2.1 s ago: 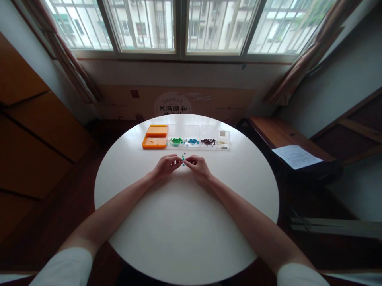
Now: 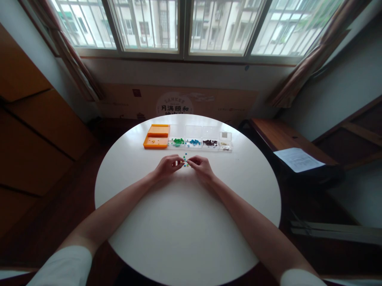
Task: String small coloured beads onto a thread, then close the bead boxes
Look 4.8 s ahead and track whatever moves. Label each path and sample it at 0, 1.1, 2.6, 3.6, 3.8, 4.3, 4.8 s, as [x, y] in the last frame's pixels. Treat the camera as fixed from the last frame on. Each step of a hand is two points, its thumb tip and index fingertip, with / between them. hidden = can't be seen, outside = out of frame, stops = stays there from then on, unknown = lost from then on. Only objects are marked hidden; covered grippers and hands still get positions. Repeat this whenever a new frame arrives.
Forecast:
left hand: [183, 164]/[184, 163] [178, 154]/[177, 155] [180, 155]/[179, 156] [183, 161]/[183, 161] stops
right hand: [187, 162]/[187, 162] [192, 158]/[191, 159] [185, 162]/[179, 159] [185, 160]/[184, 159] stops

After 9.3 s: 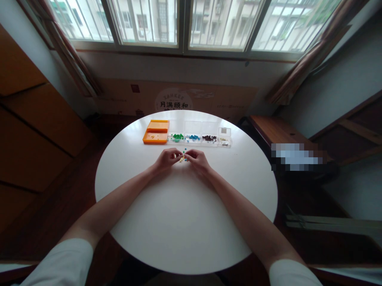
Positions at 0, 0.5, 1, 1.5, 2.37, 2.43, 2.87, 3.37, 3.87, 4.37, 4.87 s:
right hand: [184, 156]/[184, 156] [184, 156]/[184, 156] [184, 156]/[184, 156] [184, 156]/[184, 156] [184, 156]/[184, 155] [184, 156]/[184, 155] [189, 150]/[190, 151] [224, 130]/[227, 127] [208, 140]/[206, 140] [190, 158]/[187, 157] [185, 162]/[181, 158]

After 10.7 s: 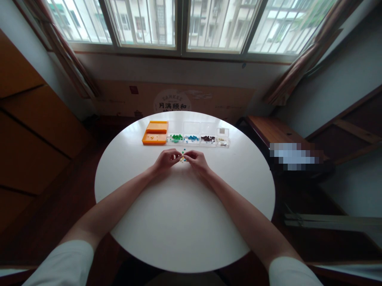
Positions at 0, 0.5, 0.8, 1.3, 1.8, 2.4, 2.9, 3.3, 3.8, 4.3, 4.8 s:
right hand: [183, 157]/[183, 156] [184, 156]/[184, 156] [183, 156]/[184, 156] [222, 137]/[223, 137] [193, 152]/[191, 150] [193, 157]/[191, 157] [183, 156]/[183, 157] stops

